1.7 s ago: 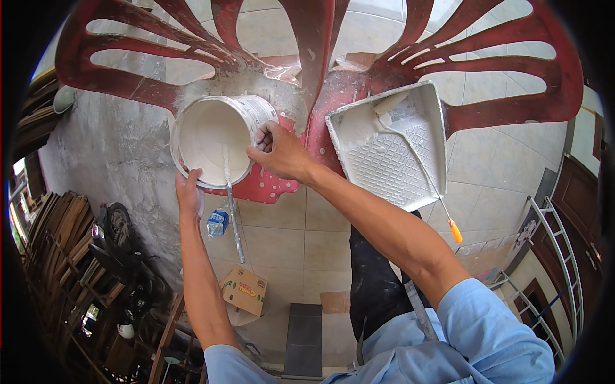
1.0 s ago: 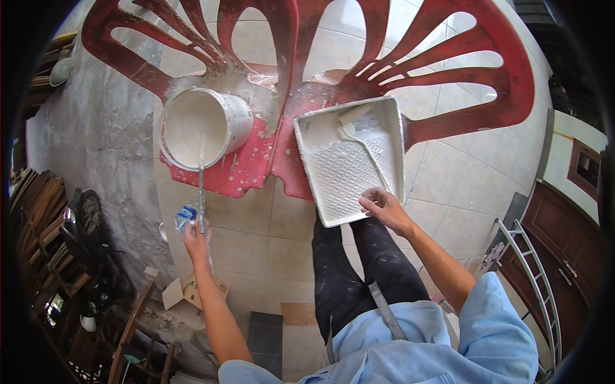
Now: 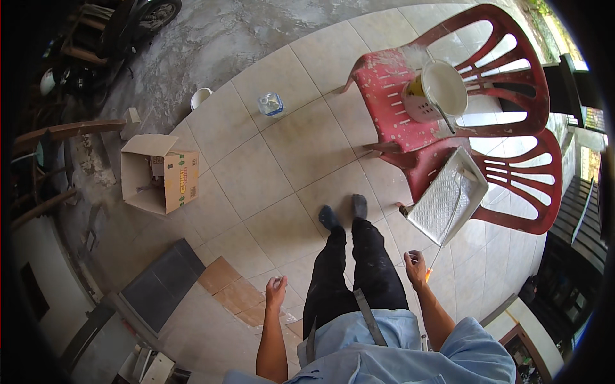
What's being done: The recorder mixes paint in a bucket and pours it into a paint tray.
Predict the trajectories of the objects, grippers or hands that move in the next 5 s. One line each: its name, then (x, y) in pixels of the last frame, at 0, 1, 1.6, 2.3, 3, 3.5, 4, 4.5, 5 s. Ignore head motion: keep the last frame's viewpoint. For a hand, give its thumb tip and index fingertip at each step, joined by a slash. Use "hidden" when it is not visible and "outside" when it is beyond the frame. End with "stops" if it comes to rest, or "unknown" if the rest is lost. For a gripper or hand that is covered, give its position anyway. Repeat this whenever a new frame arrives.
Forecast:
clear plastic water bottle with blue label: (271, 105) (268, 104) (285, 130) (395, 250) (440, 259) (449, 230) (447, 222) (449, 217) (449, 216)
left hand: (285, 278)/(283, 280) (266, 292)/(270, 298) (284, 224)/(252, 194) (381, 273)/(388, 235) (433, 280)/(446, 244) (451, 247)/(447, 214) (456, 235)/(444, 205) (458, 229)/(442, 201) (462, 226)/(443, 199)
right hand: (406, 254)/(410, 253) (269, 111)/(274, 100) (286, 154)/(295, 143) (399, 285)/(413, 269) (468, 278)/(470, 251) (452, 248)/(447, 221) (453, 228)/(443, 220) (457, 221)/(446, 216) (458, 218)/(447, 215)

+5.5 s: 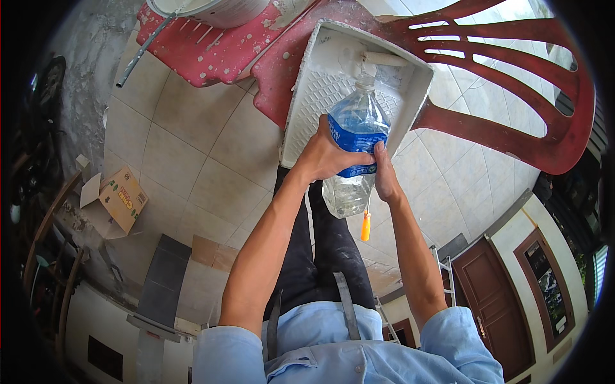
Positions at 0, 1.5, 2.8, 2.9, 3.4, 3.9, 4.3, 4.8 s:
clear plastic water bottle with blue label: (357, 142) (346, 147) (341, 148) (339, 150) (305, 215) (295, 261) (306, 223) (349, 196)
right hand: (377, 142)/(365, 134) (365, 147)/(363, 135) (358, 155)/(364, 132) (355, 164)/(362, 134) (327, 259)/(331, 188) (295, 290)/(307, 276) (304, 249)/(317, 248) (349, 206)/(356, 208)

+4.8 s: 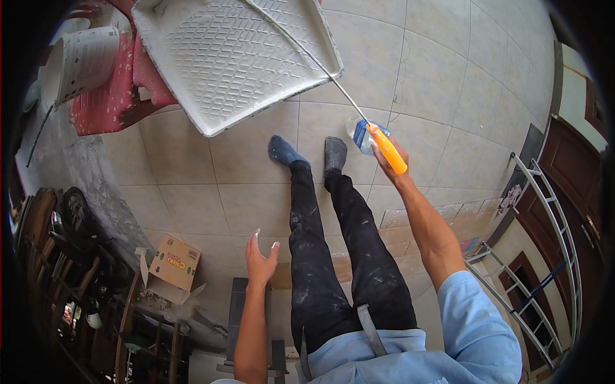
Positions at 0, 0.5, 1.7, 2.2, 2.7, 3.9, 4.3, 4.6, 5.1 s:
clear plastic water bottle with blue label: (366, 134) (396, 125) (392, 117) stops
paint roller with orange handle: (312, 58) (312, 58) (290, 70) (288, 80) (275, 102) (287, 90) (274, 91) (279, 100) (275, 94)
white paint tray: (235, 48) (235, 48) (233, 35) (251, 40) stops
left hand: (277, 244)/(257, 229) (273, 244)/(254, 235) (199, 89)/(207, 107) (223, 87)/(235, 108) (222, 90)/(237, 114) (220, 88)/(231, 110) (216, 88)/(231, 113) (219, 87)/(233, 114) (211, 91)/(231, 112)
right hand: (372, 147)/(383, 144) (403, 137)/(414, 137) (358, 197)/(362, 173) (342, 270)/(351, 250) (323, 257)/(332, 238) (336, 248)/(341, 228) (334, 247)/(337, 225) (346, 255)/(351, 234) (336, 250)/(341, 228)

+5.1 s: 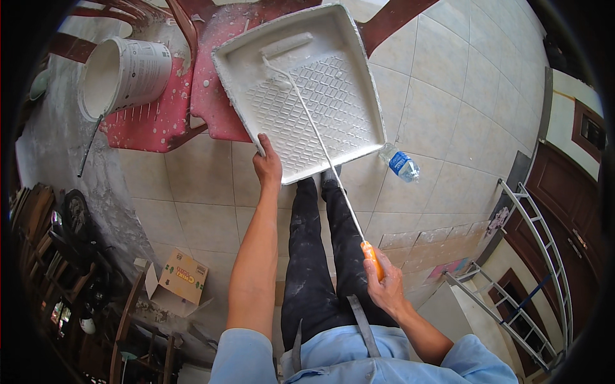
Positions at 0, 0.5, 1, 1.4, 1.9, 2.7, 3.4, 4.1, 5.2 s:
paint roller with orange handle: (322, 146) (315, 144) (316, 150) (321, 147) (321, 157) (315, 151) (326, 144) (329, 152) (341, 137)
left hand: (264, 133)/(273, 150) (251, 136)/(270, 142) (252, 136)/(267, 140) (252, 136)/(266, 139) (250, 137)/(266, 142) (251, 136)/(266, 142) (251, 136)/(264, 143) (252, 136)/(260, 143) (253, 135)/(257, 140)
right hand: (367, 262)/(369, 248) (361, 261)/(363, 245) (366, 268)/(369, 253) (371, 263)/(373, 250) (377, 265)/(378, 251) (369, 258)/(370, 244) (376, 257)/(378, 244) (385, 264)/(386, 251) (390, 257)/(392, 243)

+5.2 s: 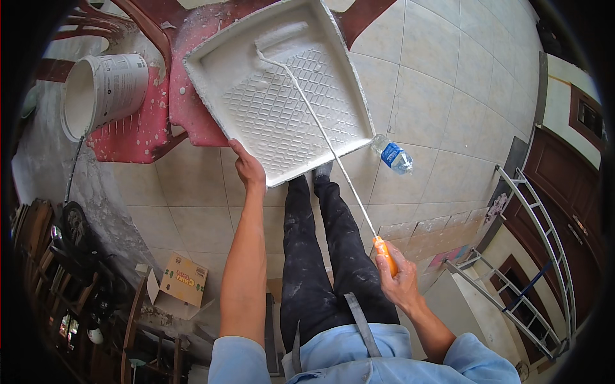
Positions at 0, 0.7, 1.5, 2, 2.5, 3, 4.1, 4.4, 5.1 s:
paint roller with orange handle: (324, 134) (328, 145) (315, 152) (303, 156) (300, 159) (308, 148) (274, 149) (293, 149) (298, 158)
right hand: (380, 257)/(382, 242) (392, 260)/(393, 245) (383, 259)/(384, 244) (376, 263)/(377, 250) (367, 268)/(369, 252) (365, 267)/(368, 251) (337, 266)/(338, 249) (351, 262)/(352, 246) (369, 267)/(371, 252)

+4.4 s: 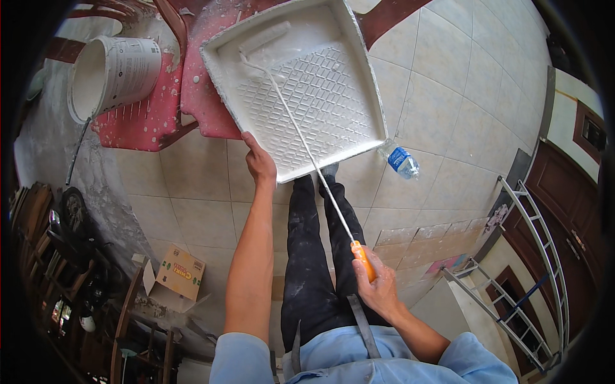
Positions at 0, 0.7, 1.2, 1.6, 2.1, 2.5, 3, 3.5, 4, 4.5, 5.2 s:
paint roller with orange handle: (307, 147) (311, 156) (328, 150) (330, 150) (344, 141) (340, 147) (348, 140) (332, 150) (304, 149) (296, 135) (294, 139)
left hand: (243, 133)/(262, 137) (243, 133)/(260, 139) (244, 133)/(261, 139) (244, 132)/(261, 138) (244, 133)/(260, 137) (246, 132)/(256, 137) (244, 133)/(261, 138) (244, 133)/(260, 138) (242, 133)/(256, 135) (236, 129)/(244, 133) (234, 130)/(238, 128)
right hand: (358, 263)/(359, 247) (375, 269)/(378, 254) (386, 263)/(388, 249) (389, 264)/(392, 249) (393, 259)/(396, 244) (397, 259)/(400, 245) (396, 258)/(399, 243) (391, 262)/(395, 247) (355, 256)/(356, 243) (342, 217)/(344, 206) (354, 207)/(364, 190)

